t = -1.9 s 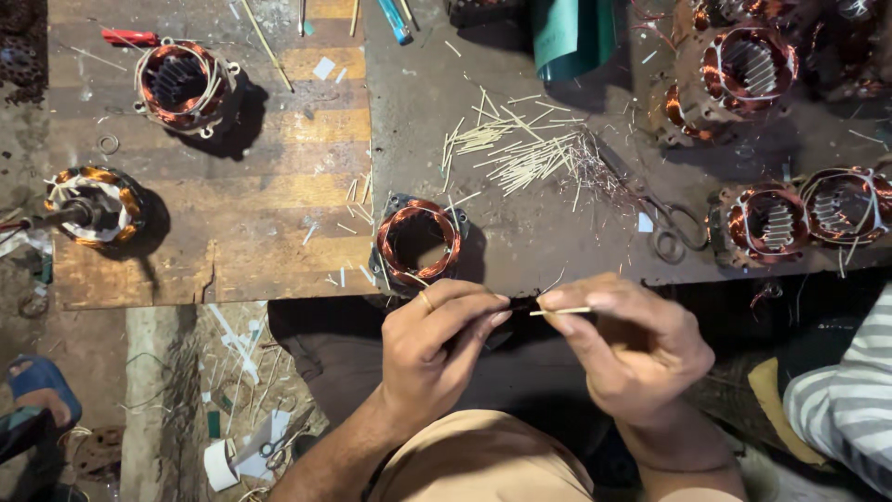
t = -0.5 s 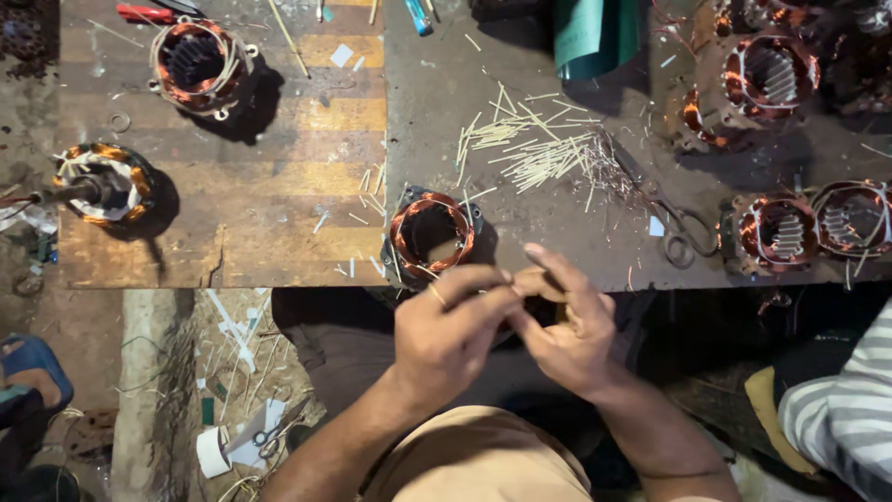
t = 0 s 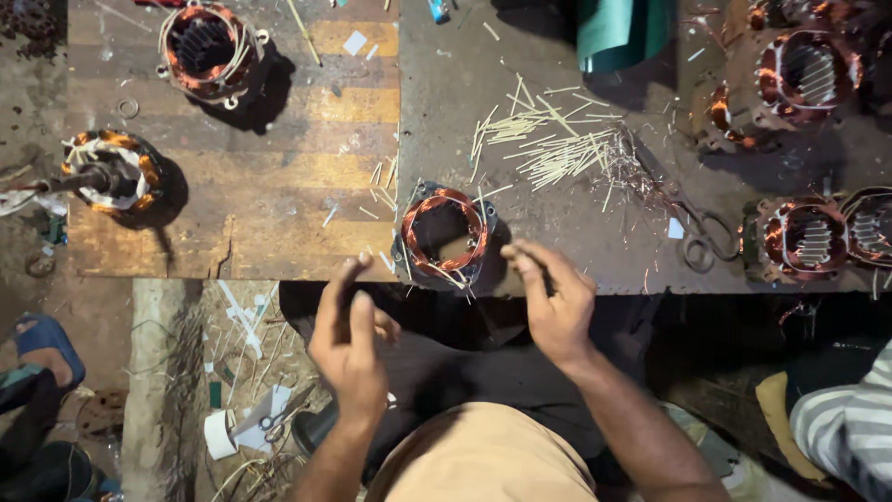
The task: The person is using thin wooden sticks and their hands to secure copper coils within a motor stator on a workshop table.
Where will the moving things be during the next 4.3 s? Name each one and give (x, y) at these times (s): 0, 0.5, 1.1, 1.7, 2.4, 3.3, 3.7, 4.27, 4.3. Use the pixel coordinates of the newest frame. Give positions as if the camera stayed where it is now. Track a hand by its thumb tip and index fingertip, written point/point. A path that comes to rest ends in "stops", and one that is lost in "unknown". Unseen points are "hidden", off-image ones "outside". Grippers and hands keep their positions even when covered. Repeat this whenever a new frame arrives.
left hand: (364, 291)/(358, 255) (453, 288)/(452, 266) (488, 252)/(481, 235) (487, 255)/(485, 239) stops
right hand: (522, 255)/(518, 236) (492, 253)/(500, 226) (515, 246)/(515, 248) (505, 243)/(503, 226) (500, 253)/(495, 235) (496, 254)/(498, 242) (502, 249)/(497, 259) (500, 254)/(500, 247) (501, 254)/(500, 249)

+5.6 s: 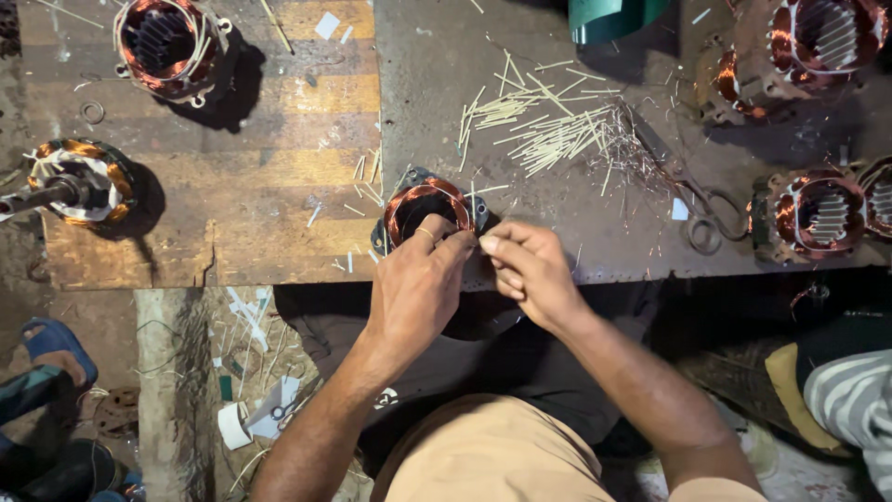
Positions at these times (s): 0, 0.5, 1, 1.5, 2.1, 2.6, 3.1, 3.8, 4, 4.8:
right hand: (490, 241)/(486, 246) (488, 250)/(489, 241) (491, 251)/(493, 239) (491, 253)/(493, 236) (489, 251)/(495, 239) (497, 251)/(502, 239) (509, 233)/(506, 231) (498, 256)/(504, 244) (492, 248)/(495, 241) (503, 234)/(496, 261)

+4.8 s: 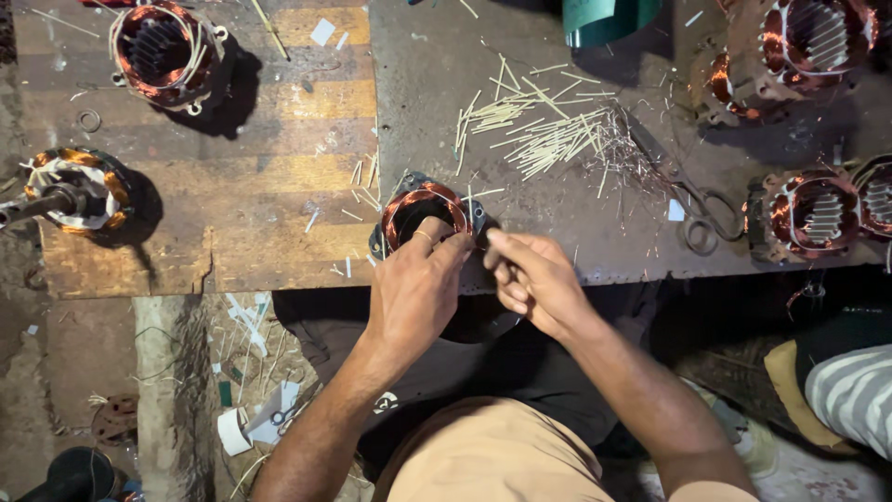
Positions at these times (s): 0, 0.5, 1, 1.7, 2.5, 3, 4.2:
left hand: (461, 253)/(467, 237) (464, 252)/(468, 238) (466, 255)/(476, 236) (465, 261)/(477, 238) (465, 263)/(477, 241) (561, 360)/(573, 345) (438, 279)/(441, 269)
right hand: (502, 238)/(496, 265) (487, 253)/(486, 257) (502, 259)/(506, 247) (497, 255)/(496, 243) (513, 249)/(512, 236) (520, 228)/(521, 208) (567, 217)/(570, 199)

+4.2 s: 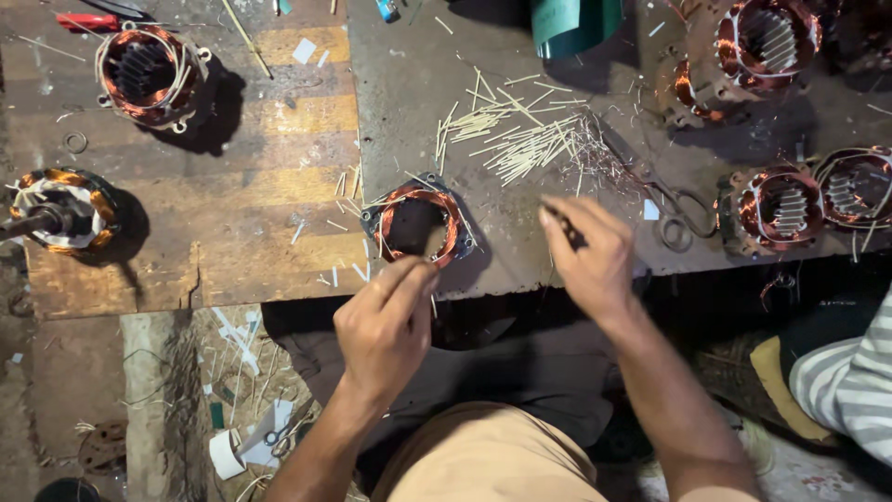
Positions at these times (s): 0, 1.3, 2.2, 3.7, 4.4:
left hand: (426, 277)/(428, 266) (431, 281)/(433, 270) (475, 306)/(472, 298) (456, 304)/(455, 293) (410, 283)/(394, 263)
right hand: (547, 216)/(549, 198) (478, 308)/(464, 286) (542, 297)/(572, 279) (433, 268)/(435, 230) (484, 255)/(483, 231)

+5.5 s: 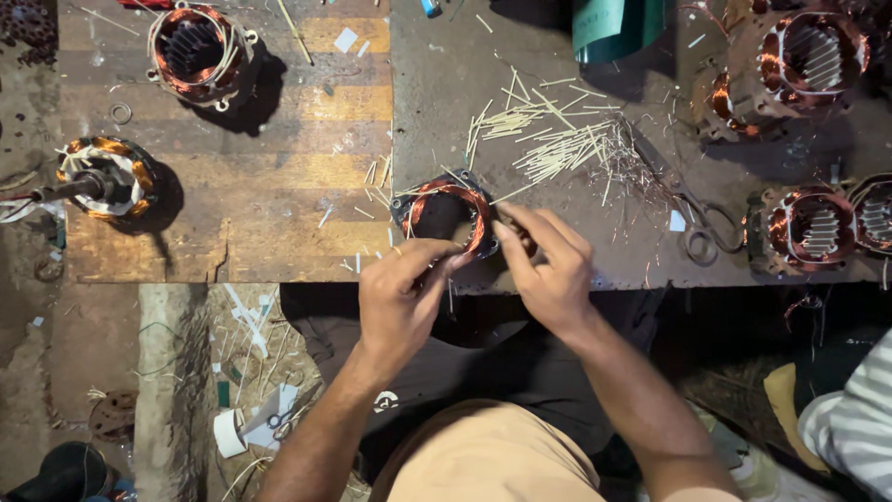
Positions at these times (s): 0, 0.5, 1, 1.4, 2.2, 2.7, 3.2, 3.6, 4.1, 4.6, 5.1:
left hand: (457, 259)/(456, 245) (485, 252)/(478, 244) (494, 267)/(505, 249) (489, 273)/(504, 249) (494, 267)/(501, 251) (492, 267)/(502, 247) (491, 276)/(503, 246) (499, 269)/(505, 241) (493, 274)/(504, 244) stops
right hand: (503, 226)/(507, 205) (569, 253)/(566, 247) (561, 308)/(557, 298) (536, 295)/(542, 282) (595, 265)/(597, 256) (529, 264)/(532, 252) (530, 279)/(531, 263) (524, 275)/(527, 263) (529, 286)/(532, 276) (528, 282)/(532, 273) (528, 277)/(531, 268)

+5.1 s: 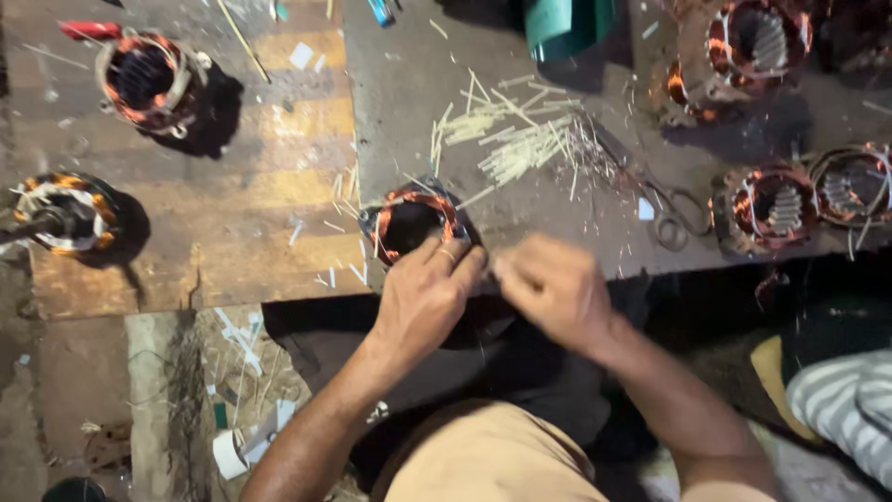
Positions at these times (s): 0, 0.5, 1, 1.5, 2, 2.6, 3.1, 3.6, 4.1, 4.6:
thin pale stick: hidden hidden hidden (506, 266) hidden hidden hidden hidden (446, 261) (446, 261)
left hand: (469, 282)/(478, 249) (469, 281)/(479, 255) (472, 279)/(480, 255) (473, 275)/(481, 253) (471, 269)/(481, 242) (470, 274)/(479, 247) (478, 278)/(483, 255) (472, 274)/(485, 251) (446, 289)/(446, 272) (504, 385)/(520, 361)
right hand: (503, 275)/(505, 265) (502, 274)/(506, 266) (504, 273)/(508, 266) (521, 285)/(526, 275) (508, 271)/(510, 261) (510, 276)/(513, 270) (504, 261)/(507, 251) (571, 189)/(576, 180) (513, 102)/(516, 102) (546, 117)/(551, 92)

